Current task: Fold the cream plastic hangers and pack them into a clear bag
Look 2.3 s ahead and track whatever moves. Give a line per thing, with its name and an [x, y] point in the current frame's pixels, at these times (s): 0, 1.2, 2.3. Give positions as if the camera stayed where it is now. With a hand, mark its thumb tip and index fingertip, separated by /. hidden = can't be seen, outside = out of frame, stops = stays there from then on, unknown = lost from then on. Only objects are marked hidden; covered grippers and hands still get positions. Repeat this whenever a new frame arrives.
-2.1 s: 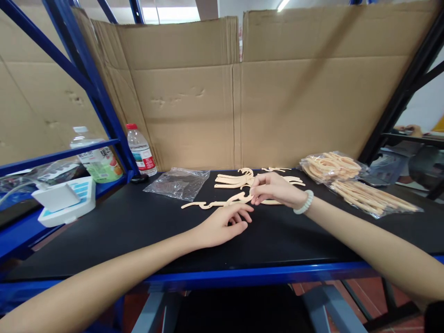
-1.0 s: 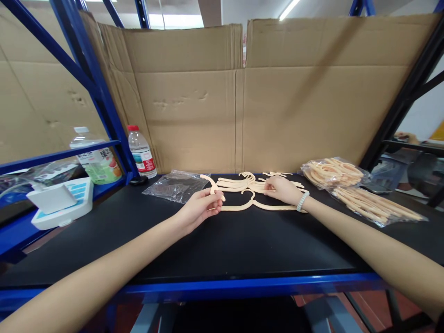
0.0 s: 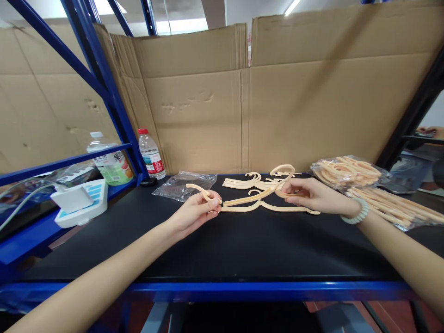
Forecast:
cream plastic hanger: [276, 188] [268, 195] [267, 178]
left hand: [222, 201]/[218, 202] [219, 208]/[209, 208] [236, 232]/[237, 231]
right hand: [285, 201]/[285, 199] [281, 200]/[277, 199] [281, 192]/[278, 186]

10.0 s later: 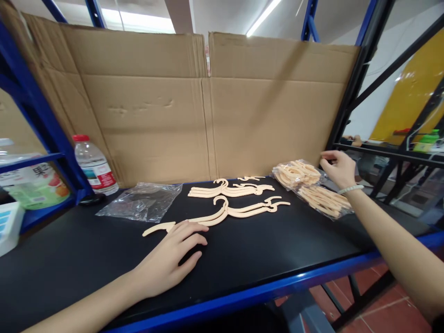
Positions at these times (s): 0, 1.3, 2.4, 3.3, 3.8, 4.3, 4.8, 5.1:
cream plastic hanger: [225, 191] [225, 191] [225, 191] [234, 180] [232, 201] [228, 211] stops
cream hanger end piece: hidden hidden [175, 220] [146, 218] [151, 217] stops
left hand: [196, 251]/[206, 247] [198, 261]/[206, 256] [195, 223]/[194, 229] [166, 219]/[163, 221] [171, 227]/[166, 229] [174, 228]/[171, 229] [170, 227]/[165, 231] [172, 230]/[167, 231]
right hand: [321, 161]/[318, 157] [228, 184]/[229, 181] [217, 204]/[216, 208] [237, 189]/[233, 183] [239, 209]/[234, 210] [235, 217]/[227, 216] stops

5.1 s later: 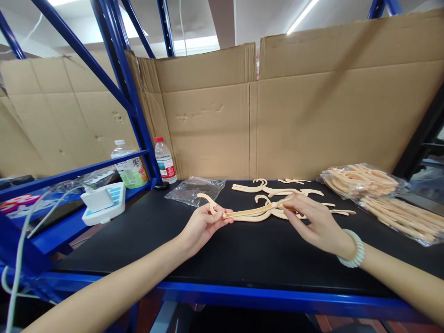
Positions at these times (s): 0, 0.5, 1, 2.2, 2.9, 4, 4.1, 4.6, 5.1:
cream plastic hanger: [275, 205] [271, 205] [276, 194] [271, 206] [275, 204] stops
cream hanger end piece: hidden hidden hidden [215, 211] [221, 204] stops
cream hanger end piece: [210, 202] [203, 201] [213, 215] hidden hidden hidden hidden hidden hidden
left hand: [226, 213]/[222, 214] [225, 212]/[218, 211] [243, 246]/[234, 257] [242, 245]/[249, 229] [249, 241]/[248, 217] [243, 227]/[247, 211] stops
right hand: [288, 212]/[280, 209] [283, 215]/[273, 210] [284, 206]/[278, 200] [278, 221]/[276, 200] [278, 216]/[284, 199] stops

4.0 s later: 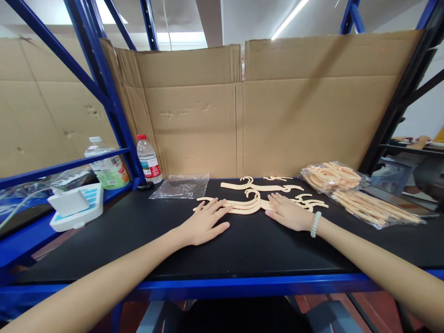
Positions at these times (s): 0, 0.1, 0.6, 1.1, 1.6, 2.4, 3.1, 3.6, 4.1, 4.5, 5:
cream hanger end piece: hidden hidden hidden hidden hidden [275, 177] [273, 177] [269, 168] [250, 185] [234, 198] [222, 201]

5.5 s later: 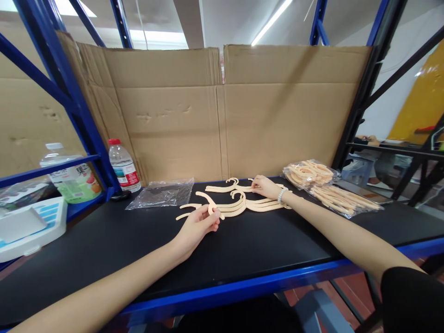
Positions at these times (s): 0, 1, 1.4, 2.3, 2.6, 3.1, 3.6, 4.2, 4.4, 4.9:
cream plastic hanger: [236, 188] [253, 157] [259, 156] [227, 166] [220, 166] [235, 175] [230, 179] [227, 183] [226, 183] [223, 183]
cream hanger end piece: [210, 203] [201, 201] [193, 201] [182, 203] [180, 202] [193, 203] [191, 207] [188, 210] [187, 210] [184, 209]
left hand: [224, 210]/[218, 217] [219, 209]/[218, 211] [211, 205]/[207, 208] [193, 203]/[191, 205] [192, 201]/[189, 204] [206, 207]/[203, 210] [208, 210]/[205, 214] [205, 211]/[198, 215] [204, 212]/[196, 216] [200, 212]/[190, 215]
right hand: [249, 189]/[251, 187] [263, 182]/[259, 181] [267, 186]/[263, 186] [261, 194]/[259, 196] [264, 196]/[260, 194] [269, 199]/[265, 198] [268, 201]/[265, 200] [267, 206]/[263, 202] stops

